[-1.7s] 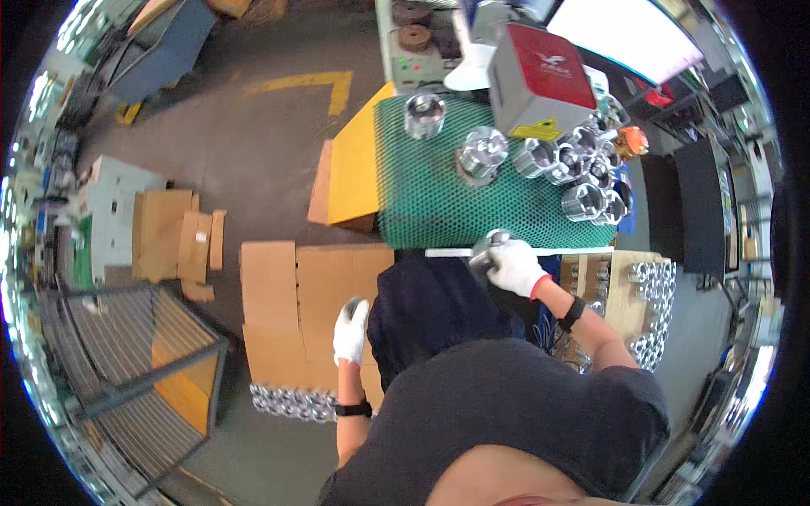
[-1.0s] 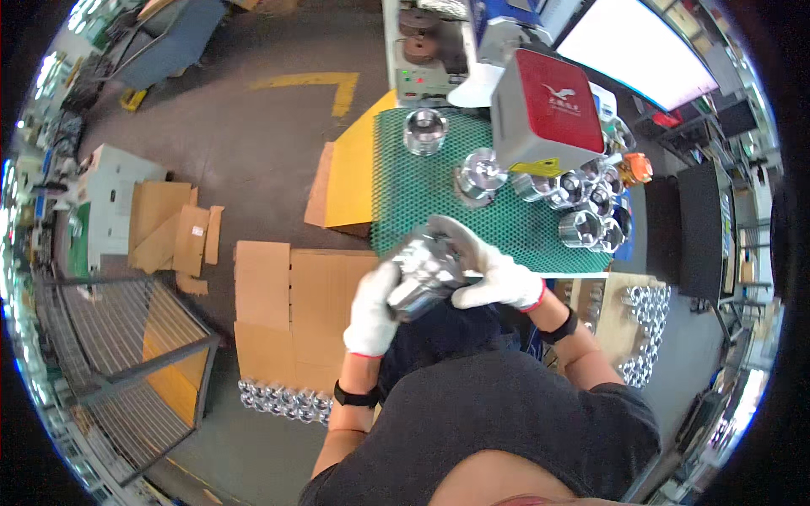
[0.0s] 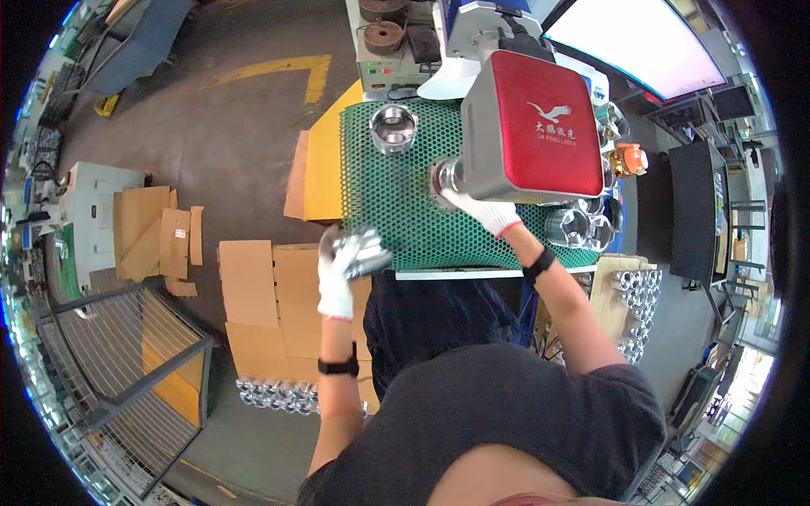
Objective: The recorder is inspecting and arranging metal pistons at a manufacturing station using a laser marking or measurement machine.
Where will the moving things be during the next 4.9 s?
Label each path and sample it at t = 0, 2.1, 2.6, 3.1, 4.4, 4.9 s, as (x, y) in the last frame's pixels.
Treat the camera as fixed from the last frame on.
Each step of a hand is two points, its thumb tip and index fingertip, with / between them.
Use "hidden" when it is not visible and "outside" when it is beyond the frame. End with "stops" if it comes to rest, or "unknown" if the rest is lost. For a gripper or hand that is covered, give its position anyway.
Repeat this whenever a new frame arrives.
shiny metal piston: (359, 253) (382, 206) (372, 173) stops
shiny metal piston: (448, 180) (450, 187) (450, 187) (450, 187) (450, 187) (392, 264)
shiny metal piston: (509, 188) (509, 188) (509, 188) hidden (462, 287) (512, 267)
left hand: (355, 242)/(345, 227) (324, 306)/(335, 298) (329, 296)/(340, 292) (382, 249)/(388, 243) (443, 267)/(446, 267) (454, 179)/(444, 161)
right hand: (474, 179)/(457, 160) (400, 204)/(399, 209) (387, 190)/(392, 191) (519, 191)/(516, 178) (466, 277)/(453, 237) (523, 245)/(513, 243)

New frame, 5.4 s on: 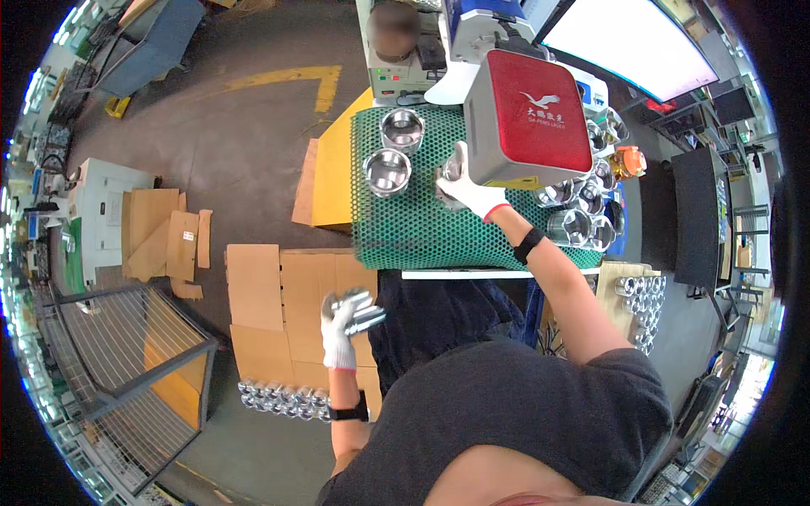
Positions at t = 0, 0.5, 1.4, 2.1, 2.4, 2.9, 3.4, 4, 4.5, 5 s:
shiny metal piston: (357, 312) (334, 362) (443, 309) (393, 220) (381, 221) stops
shiny metal piston: (452, 177) (448, 184) (456, 185) (456, 185) (456, 185) (456, 185) (456, 185) (456, 185) (422, 212) (385, 240)
shiny metal piston: (568, 229) (568, 229) (568, 229) (568, 229) (568, 229) (566, 226) (442, 299) (403, 273) (528, 274) (448, 181)
left hand: (348, 303)/(338, 291) (322, 348)/(338, 339) (422, 283)/(440, 278) (346, 297)/(355, 290) (350, 289)/(360, 284) (412, 253)/(417, 249) (351, 298)/(361, 294) (417, 298)/(410, 271) (468, 190)/(451, 164) (393, 251)/(362, 221)
right hand: (435, 185)/(453, 158) (439, 172)/(453, 139) (459, 292)/(444, 284) (410, 221)/(407, 218) (402, 244)/(402, 236) (564, 243)/(568, 238) (451, 317)/(450, 303) (457, 240)/(422, 267) (547, 252)/(529, 254) (461, 176)/(460, 163)

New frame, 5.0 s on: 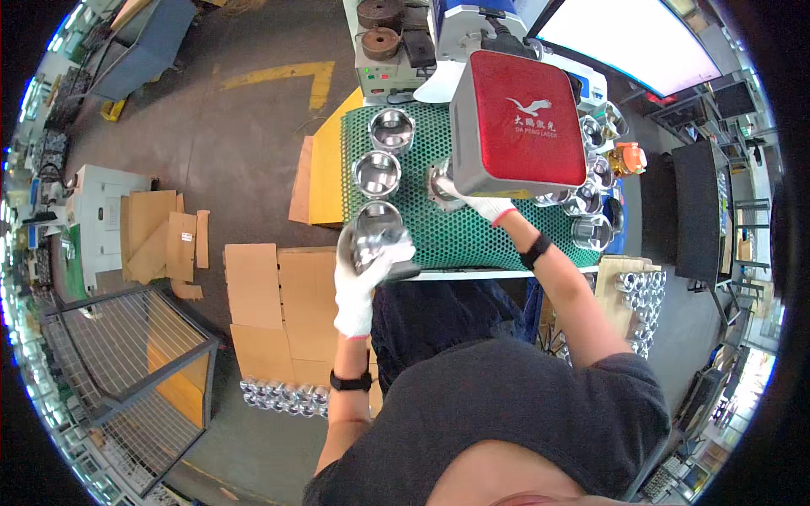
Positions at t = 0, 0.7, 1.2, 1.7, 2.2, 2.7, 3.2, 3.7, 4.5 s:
shiny metal piston: (380, 247) (334, 335) (389, 315) (462, 298) (424, 228) (426, 236) stops
shiny metal piston: (591, 231) (591, 231) (591, 231) (591, 231) (591, 231) (591, 231) (512, 286) (362, 301) (526, 261)
left hand: (388, 256)/(357, 226) (324, 327)/(328, 316) (359, 296)/(388, 288) (390, 298)/(401, 291) (345, 299)/(355, 293) (378, 278)/(383, 274) (345, 307)/(350, 305) (301, 304)/(332, 284) (452, 179)/(442, 170)
right hand: (458, 177)/(457, 163) (425, 181)/(439, 152) (450, 305)/(447, 288) (466, 300)/(463, 306) (433, 234)/(437, 236) (587, 236)/(594, 233) (507, 296)/(507, 288) (394, 304)/(385, 294) (539, 237)/(524, 241)

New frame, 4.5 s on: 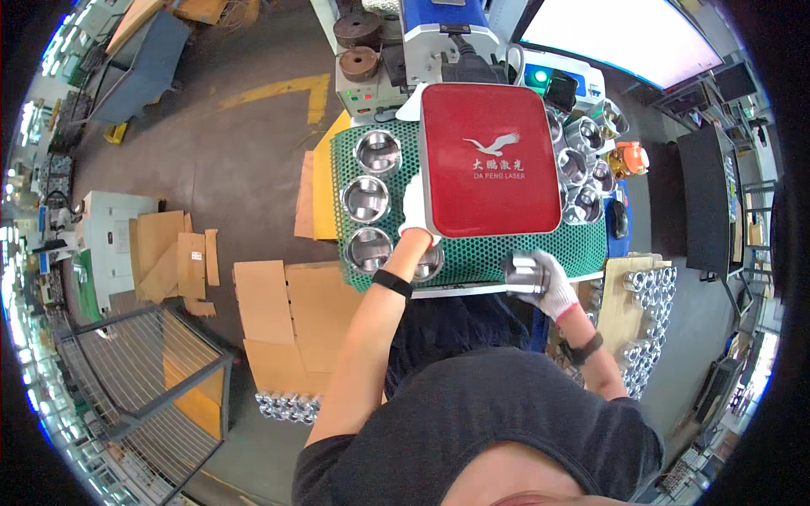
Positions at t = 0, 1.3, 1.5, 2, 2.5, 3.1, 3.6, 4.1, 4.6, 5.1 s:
shiny metal piston: (377, 152) (377, 152) (377, 152) (377, 152) (377, 152) (377, 152) (377, 152) (377, 152) (384, 150) (341, 306)
shiny metal piston: (364, 199) (364, 199) (364, 199) (364, 199) (364, 199) (364, 199) (364, 199) (364, 199) (379, 201) (388, 330)
shiny metal piston: (368, 249) (368, 249) (368, 249) (368, 249) (368, 249) (368, 249) (371, 248) (378, 276) (497, 291) (459, 313)
shiny metal piston: (427, 259) (427, 259) (427, 259) (427, 259) (427, 259) (427, 259) (427, 259) (427, 258) (544, 277) (506, 273)
shiny metal piston: hidden (334, 331) (334, 332) (369, 383) (350, 421) (384, 328) (400, 289) (413, 310) (525, 330) (504, 333)
shiny metal piston: (526, 275) (445, 197) stops
left hand: (446, 195)/(437, 186) (324, 338)/(314, 318) (329, 360)/(292, 331) (327, 410)/(326, 385) (321, 433)/(315, 416) (362, 309)/(381, 300) (387, 265)/(412, 264) (346, 269)/(355, 265) (380, 172)/(394, 160) (364, 315)/(359, 304)
right hand: (538, 251)/(523, 254) (423, 223)/(426, 197) (377, 311)/(367, 307) (342, 366)/(338, 385) (313, 419)/(313, 426) (377, 364)/(376, 345) (402, 279)/(387, 243) (412, 284)/(401, 275) (525, 308)/(514, 296) (500, 317)/(481, 300)

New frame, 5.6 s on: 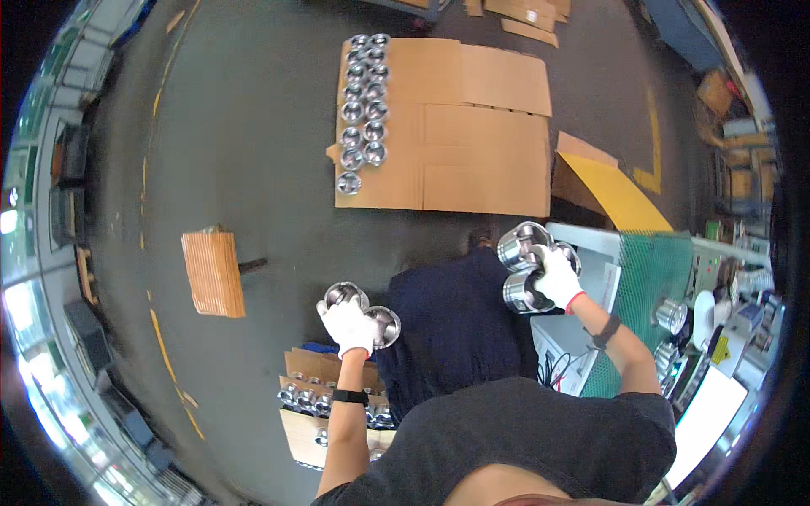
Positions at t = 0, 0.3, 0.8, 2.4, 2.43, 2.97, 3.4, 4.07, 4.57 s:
shiny metal piston: (344, 301) (351, 264) (377, 198) (374, 186) stops
shiny metal piston: (380, 326) (385, 281) (403, 197) (395, 185) stops
shiny metal piston: (523, 247) (448, 212) (460, 197) (459, 133) (455, 126) (424, 60) (407, 50) (403, 41) (403, 41)
shiny metal piston: (564, 261) (490, 213) (495, 207) (490, 156) (486, 150) (447, 75) (429, 59) (405, 74) (405, 74)
shiny metal piston: (526, 292) (460, 251) (459, 226) (453, 168) (448, 161) (419, 82) (406, 67) (401, 57) (401, 57)
left hand: (370, 310)/(359, 301) (374, 271)/(362, 266) (395, 197)/(384, 195) (231, 224)/(224, 234) (227, 221)/(221, 229) (215, 169)/(215, 177) (215, 219)/(216, 225) (223, 216)/(223, 224) (232, 222)/(235, 221)
right hand: (541, 277)/(535, 251) (474, 239)/(463, 215) (479, 225)/(471, 207) (463, 163)/(465, 150) (458, 155)/(460, 143) (428, 79)/(431, 77) (416, 65)/(416, 61) (392, 76)/(409, 68) (381, 122)/(400, 122)

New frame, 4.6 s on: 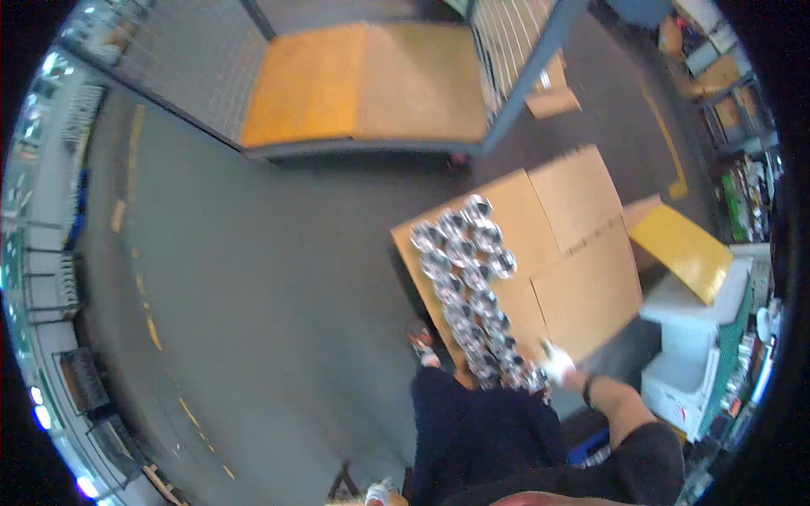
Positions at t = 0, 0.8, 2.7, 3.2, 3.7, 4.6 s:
left hand: (396, 483)/(392, 476) (379, 505)/(375, 497) unknown
right hand: (537, 360)/(546, 341) (592, 466)/(601, 446) unknown

